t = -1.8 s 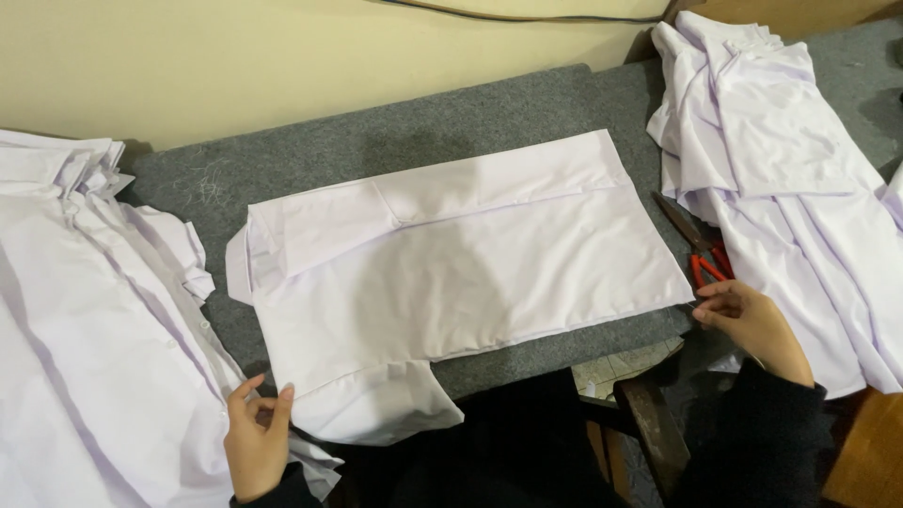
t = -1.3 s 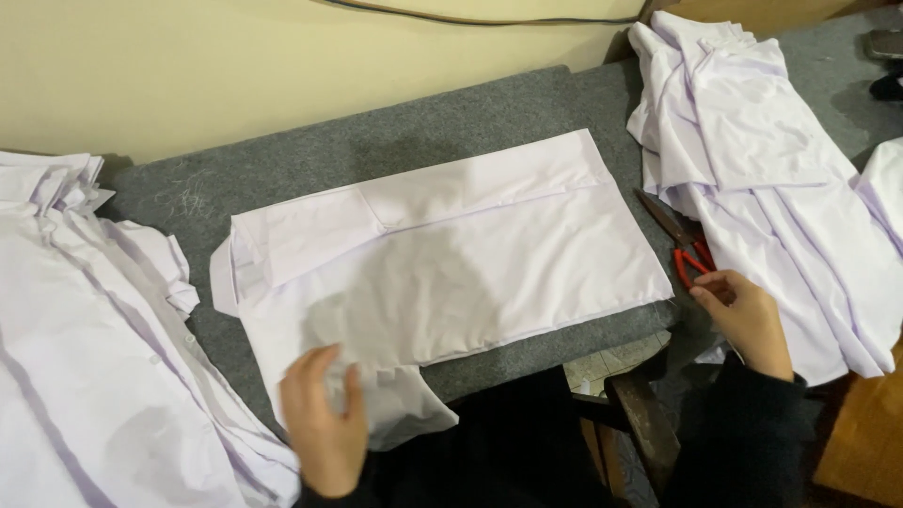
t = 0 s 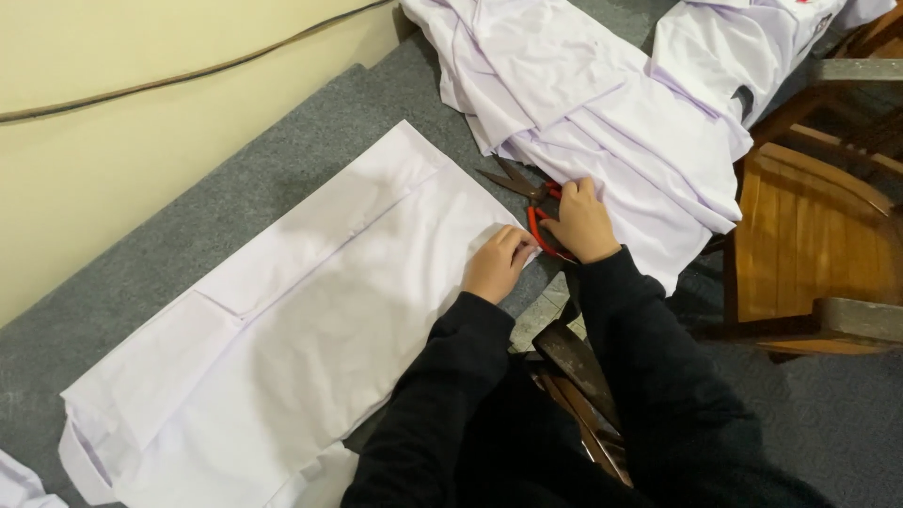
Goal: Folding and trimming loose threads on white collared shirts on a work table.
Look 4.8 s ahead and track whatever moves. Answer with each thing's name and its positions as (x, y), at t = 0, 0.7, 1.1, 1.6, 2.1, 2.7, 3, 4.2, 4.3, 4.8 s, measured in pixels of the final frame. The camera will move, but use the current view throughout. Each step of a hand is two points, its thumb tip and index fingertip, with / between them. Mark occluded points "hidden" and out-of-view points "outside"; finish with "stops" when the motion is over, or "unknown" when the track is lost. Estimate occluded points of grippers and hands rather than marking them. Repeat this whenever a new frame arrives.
red-handled scissors: (539, 198) (546, 206) (549, 209) (575, 222) (635, 282) (635, 292) (625, 290) (589, 275) stops
left hand: (533, 248)/(533, 246) (539, 259)/(537, 250) (540, 255)/(536, 254) (540, 252)/(532, 251) (540, 247)/(533, 245) (539, 269)/(545, 252) (538, 252)/(533, 250) stops
right hand: (544, 225)/(567, 198) (554, 232)/(571, 209) (557, 243)/(574, 215) (575, 248)/(581, 234) (618, 311)/(634, 294) (617, 321)/(633, 299) (620, 324)/(636, 293) (593, 304)/(609, 276) stops

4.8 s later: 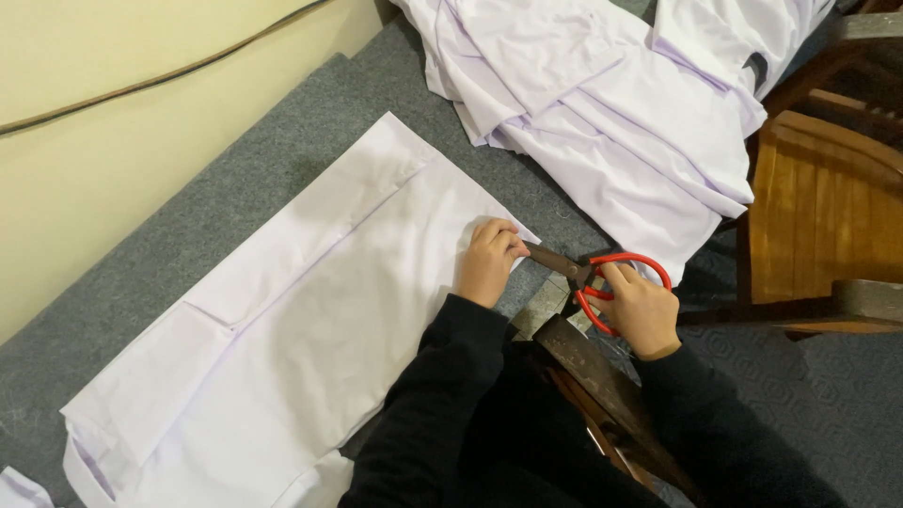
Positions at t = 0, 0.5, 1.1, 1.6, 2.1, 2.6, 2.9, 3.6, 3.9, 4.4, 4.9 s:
white collared shirt: (296, 329) (296, 331) (297, 329) (296, 328) (296, 329) (296, 329) (303, 350) stops
red-handled scissors: (583, 274) (585, 272) (575, 266) (574, 267) (570, 262) (571, 263) (592, 256) (521, 180) (519, 189) stops
left hand: (533, 253)/(517, 254) (535, 252)/(518, 253) (537, 252)/(518, 251) (537, 255)/(519, 254) (537, 256)/(519, 255) (534, 251)/(518, 252) (492, 223)/(488, 232) (386, 337)/(399, 342) (315, 424)/(338, 416) (295, 471)/(313, 461) outside
right hand: (588, 299)/(603, 272) (593, 289)/(610, 265) (585, 289)/(600, 259) (586, 288)/(600, 263) (579, 286)/(593, 258) (579, 283)/(595, 259) (588, 280)/(604, 256) (524, 203)/(547, 190) (541, 217)/(547, 193) (557, 268)/(555, 270) (561, 265)/(561, 263)

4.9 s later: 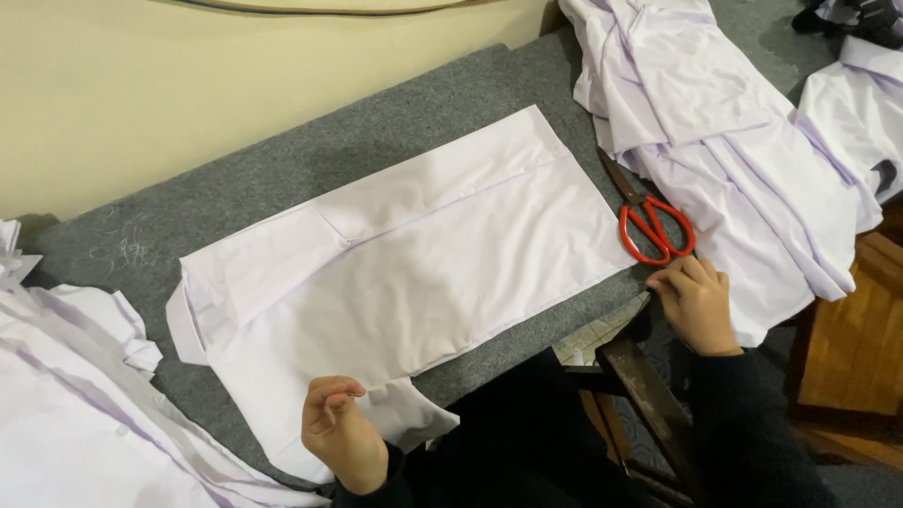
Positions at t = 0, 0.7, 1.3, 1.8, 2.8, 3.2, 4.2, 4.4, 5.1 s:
left hand: (335, 391)/(350, 393) (485, 345)/(478, 315) (374, 290)/(374, 304) (84, 218)/(90, 216) (231, 408)/(220, 408) (257, 419)/(237, 430) (245, 429)/(257, 442) (247, 428)/(261, 445) (245, 433)/(234, 436)
right hand: (653, 283)/(654, 281) (576, 288)/(576, 293) (396, 297)/(382, 298) (489, 257)/(475, 254) (617, 244)/(625, 223) (634, 237)/(631, 218) (631, 246)/(641, 252) (627, 244)/(641, 251) (624, 247)/(639, 234)

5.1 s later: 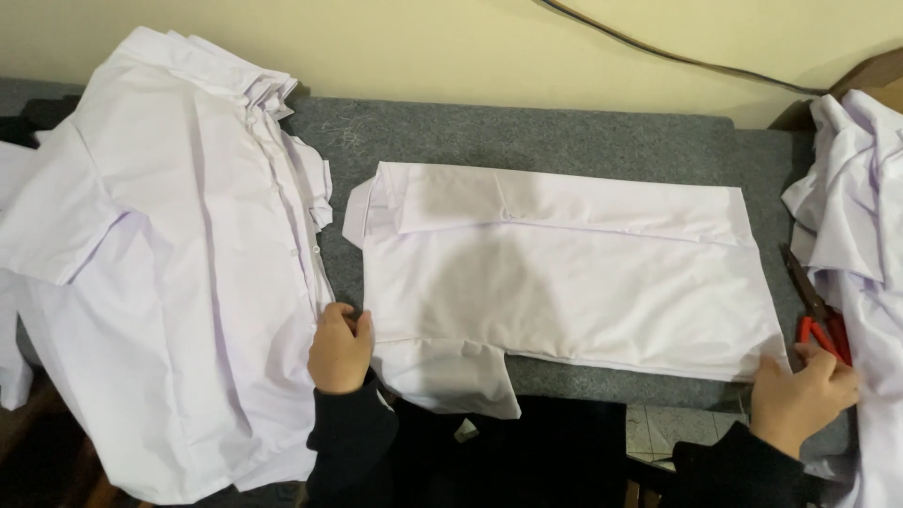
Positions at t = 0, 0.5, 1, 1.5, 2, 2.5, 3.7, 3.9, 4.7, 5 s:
left hand: (364, 313)/(352, 311) (416, 271)/(387, 243) (417, 268)/(382, 240) (406, 249)/(380, 228) (428, 267)/(402, 237) (431, 273)/(401, 239) (414, 293)/(390, 259) (413, 294)/(389, 258) (365, 320)/(354, 323) (371, 325)/(360, 337)
right hand: (773, 359)/(800, 354) (619, 291)/(641, 269) (622, 292)/(645, 269) (623, 293)/(646, 269) (608, 282)/(640, 257) (684, 274)/(711, 253) (711, 327)/(750, 303) (713, 327)/(757, 303) (788, 360)/(808, 382) (789, 360)/(802, 383)

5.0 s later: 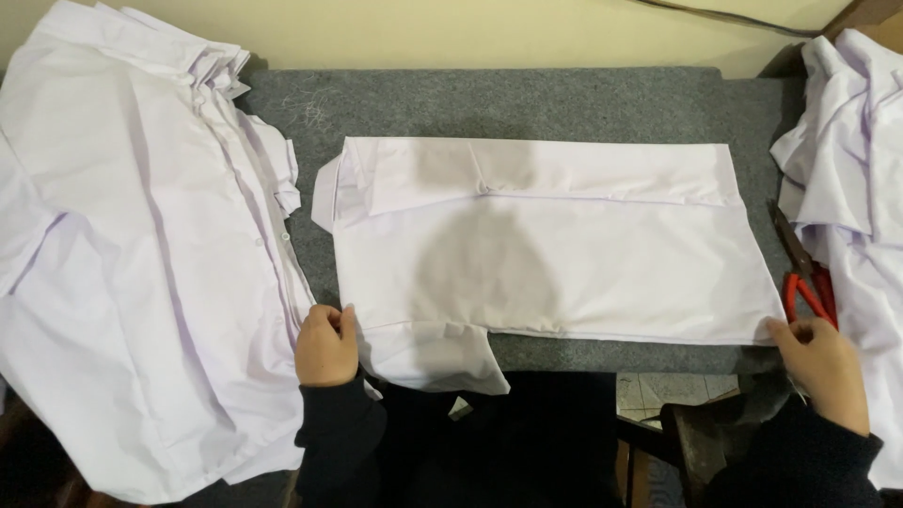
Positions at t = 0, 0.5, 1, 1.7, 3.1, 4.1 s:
white collared shirt: (543, 240) (547, 243) (549, 243) (543, 232) (534, 217) (535, 214)
left hand: (347, 310)/(337, 323) (332, 332)/(342, 311) (337, 342)/(355, 318) (325, 295)/(341, 285) (383, 175)/(378, 184) (366, 211)/(354, 221)
right hand: (771, 319)/(784, 340) (800, 343)/(786, 312) (792, 338)/(788, 323) (796, 291)/(796, 289) (739, 247)/(758, 251) (752, 231)/(764, 247)

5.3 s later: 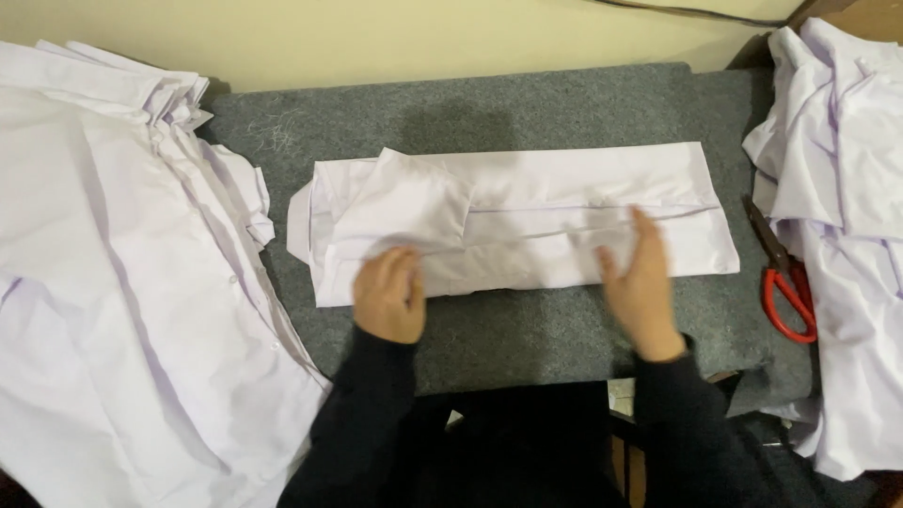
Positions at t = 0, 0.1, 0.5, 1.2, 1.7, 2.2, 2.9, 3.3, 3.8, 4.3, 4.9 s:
white collared shirt: (512, 223) (512, 223) (512, 223) (512, 223) (512, 223) (512, 223) (514, 229) (521, 256) (519, 270) stops
left hand: (418, 267)/(415, 251) (471, 279)/(471, 259) (477, 293)/(476, 254) (480, 295)/(478, 255) (418, 281)/(409, 244) (307, 306)/(297, 301) (326, 283)/(311, 295) (293, 314)/(283, 317) (325, 305)/(317, 297) (323, 221)/(315, 228) (329, 227)/(319, 232)
right hand: (600, 248)/(627, 212) (511, 278)/(524, 229) (497, 297)/(506, 248) (665, 246)/(689, 217) (803, 215)/(769, 225) (767, 270)/(773, 263) (735, 252)/(742, 268) (776, 271)/(793, 276) (745, 283)/(757, 272) (719, 199)/(725, 200) (709, 215)/(727, 230)

